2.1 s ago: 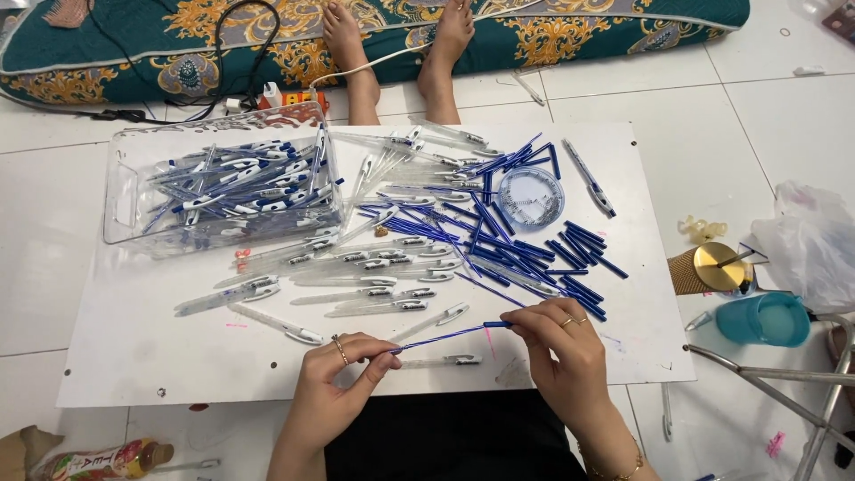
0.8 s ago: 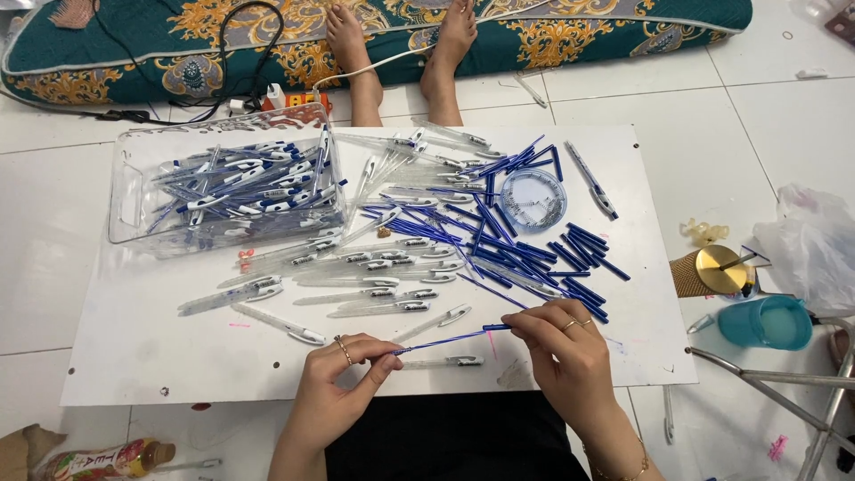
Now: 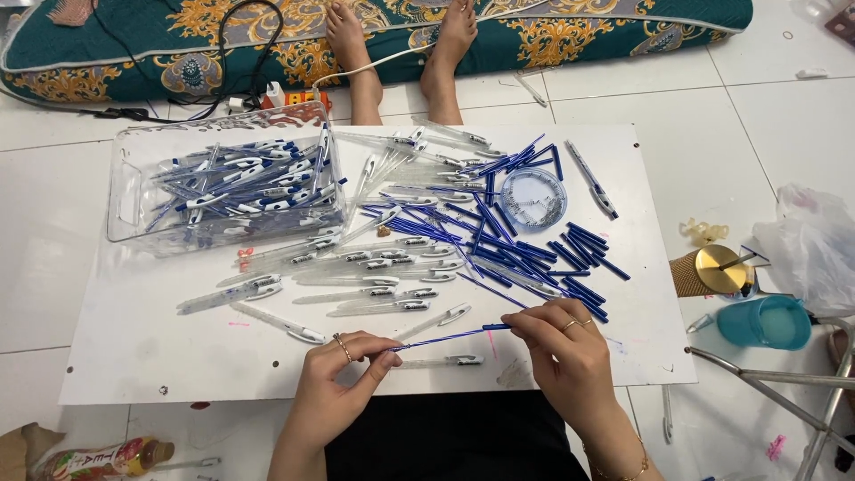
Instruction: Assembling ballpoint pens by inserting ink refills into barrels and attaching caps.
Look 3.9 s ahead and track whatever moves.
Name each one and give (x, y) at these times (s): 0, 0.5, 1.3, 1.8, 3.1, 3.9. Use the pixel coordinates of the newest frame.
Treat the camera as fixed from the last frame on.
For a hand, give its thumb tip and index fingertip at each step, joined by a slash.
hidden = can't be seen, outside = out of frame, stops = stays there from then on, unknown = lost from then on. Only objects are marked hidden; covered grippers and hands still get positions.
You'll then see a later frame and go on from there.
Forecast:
short dark blue pen plunger: (501, 326) (501, 327) (490, 320) (496, 324) (496, 319) (482, 331)
right hand: (517, 328)/(507, 321) (517, 329)/(507, 322) (507, 326)/(496, 315) (513, 325)/(503, 317) (513, 324)/(502, 314) (498, 331)/(486, 326)

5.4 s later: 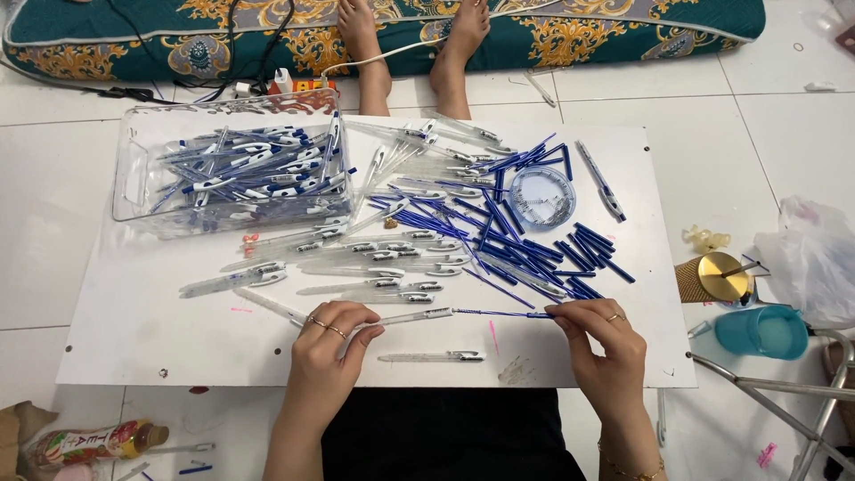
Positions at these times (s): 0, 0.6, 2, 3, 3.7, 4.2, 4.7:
thin blue ink refill: (497, 313) (449, 335) hidden hidden hidden hidden hidden
short dark blue pen plunger: (544, 315) (500, 337) hidden hidden hidden hidden hidden
clear pen barrel with white clip: (406, 318) (444, 335) hidden hidden hidden hidden hidden
thin blue ink refill: (498, 289) (498, 289) (498, 289) (537, 292) stops
left hand: (378, 329)/(375, 321) (413, 342)/(413, 336) (313, 329)/(317, 307) (441, 203)/(441, 206) (436, 187)/(434, 192) (431, 196)/(425, 196) (430, 196)/(445, 172)
right hand: (560, 320)/(550, 311) (513, 344)/(505, 334) (527, 319)/(529, 303) (575, 316)/(574, 310) (572, 308)/(570, 305) (575, 310)/(572, 303) (572, 315)/(570, 308)

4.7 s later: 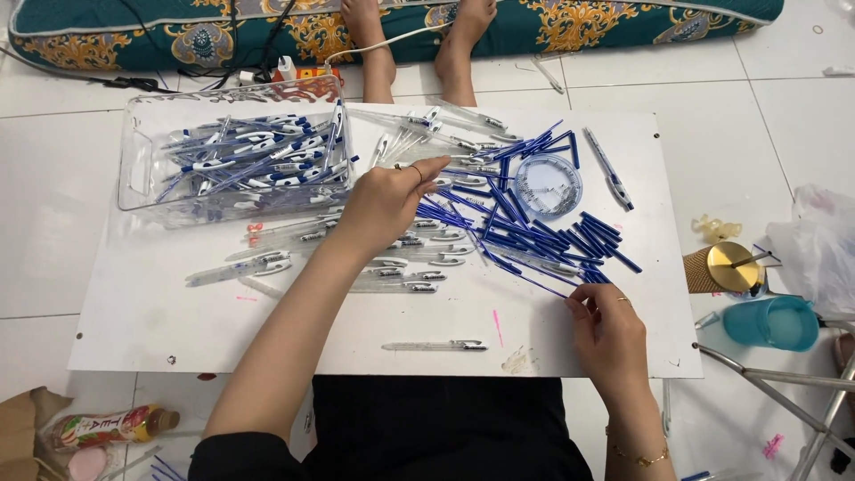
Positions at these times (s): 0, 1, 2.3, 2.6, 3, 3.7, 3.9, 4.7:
left hand: (430, 186)/(446, 161) (448, 238)/(446, 229) (419, 210)/(422, 198) (419, 191)/(423, 184) (429, 189)/(429, 188) (433, 215)/(433, 206) (429, 211)/(432, 207) (444, 194)/(433, 202)

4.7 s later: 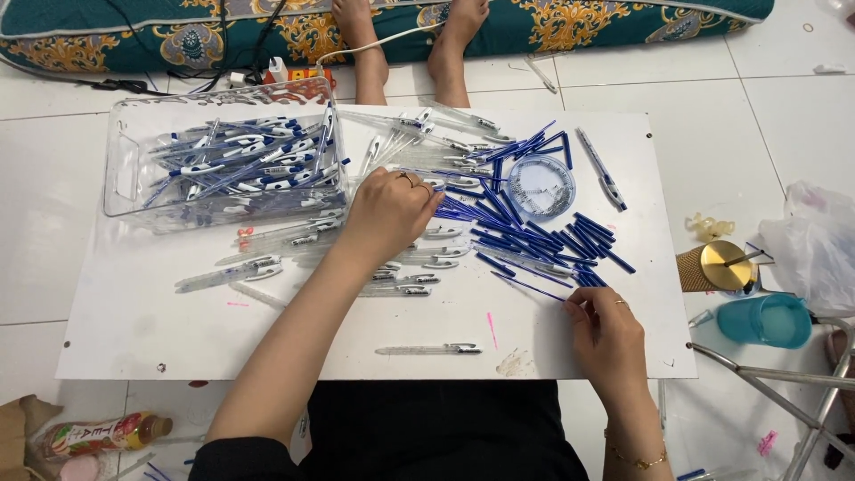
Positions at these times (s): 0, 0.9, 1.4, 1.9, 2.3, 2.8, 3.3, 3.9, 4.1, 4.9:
thin blue ink refill: (532, 287) (532, 287) (533, 287) (534, 285) (533, 286) (545, 278) (498, 313) (494, 313) stops
left hand: (437, 193)/(426, 201) (431, 184)/(418, 189) (433, 186)/(417, 197) (432, 185)/(422, 181) (446, 179)/(442, 173) (442, 218)/(448, 208) (437, 318)/(430, 309) (438, 316)/(434, 312) (445, 323)/(439, 317) (441, 323)/(437, 319)
right hand: (572, 307)/(572, 302) (574, 309)/(573, 302) (574, 308)/(573, 301) (574, 307)/(574, 300) (574, 307)/(574, 300) (585, 301)/(592, 278) (550, 316)/(546, 314) (551, 318)/(544, 314) (548, 322)/(537, 316) (551, 315)/(542, 313)

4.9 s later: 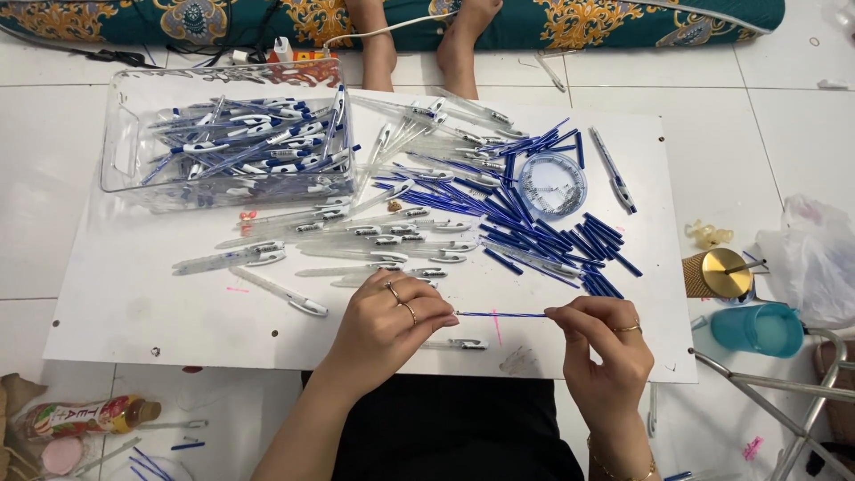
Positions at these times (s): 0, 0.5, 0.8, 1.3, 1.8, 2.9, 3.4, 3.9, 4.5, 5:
thin blue ink refill: (504, 314) (508, 313) (501, 314) (483, 290) (462, 266) (471, 280) (471, 290) (473, 291) (486, 281) (487, 283)
short dark blue pen plunger: (504, 262) (504, 262) (504, 262) (504, 262) (504, 268) (510, 279) (503, 287) (507, 291) (536, 283) (537, 284)
left hand: (453, 320)/(449, 315) (451, 318)/(448, 316) (454, 320)/(450, 316) (450, 305)/(451, 300) (425, 276)/(426, 273) (427, 285)/(431, 282) (431, 292)/(432, 293) (436, 298)/(438, 271) (406, 285)/(401, 285) (408, 282)/(402, 281)
right hand: (562, 316)/(554, 314) (571, 319)/(560, 315) (564, 322)/(553, 316) (554, 314)/(528, 251) (526, 276)/(521, 269) (537, 278)/(526, 273) (527, 289)/(518, 286) (528, 293)/(521, 287) (557, 287)/(551, 280) (563, 289)/(555, 282)

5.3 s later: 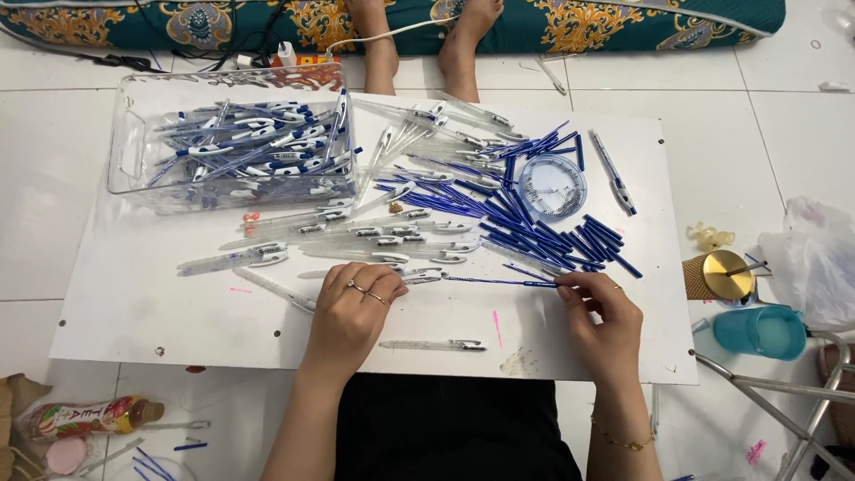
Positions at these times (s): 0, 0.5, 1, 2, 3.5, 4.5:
thin blue ink refill: (488, 281) (488, 282) (474, 293) (457, 317) hidden hidden
short dark blue pen plunger: (541, 283) (538, 284) (516, 294) (511, 323) hidden hidden
clear pen barrel with white clip: (399, 277) (399, 282) (423, 297) (460, 317) hidden hidden
left hand: (411, 281)/(405, 286) (412, 284)/(407, 288) (435, 297)/(428, 299) (465, 326)/(468, 320) (431, 270)/(433, 254) (450, 212)/(453, 203)
right hand: (566, 288)/(559, 280) (563, 289)/(556, 279) (539, 296)/(531, 290) (505, 327)/(501, 315) (475, 208)/(473, 207) (476, 201)/(472, 199)

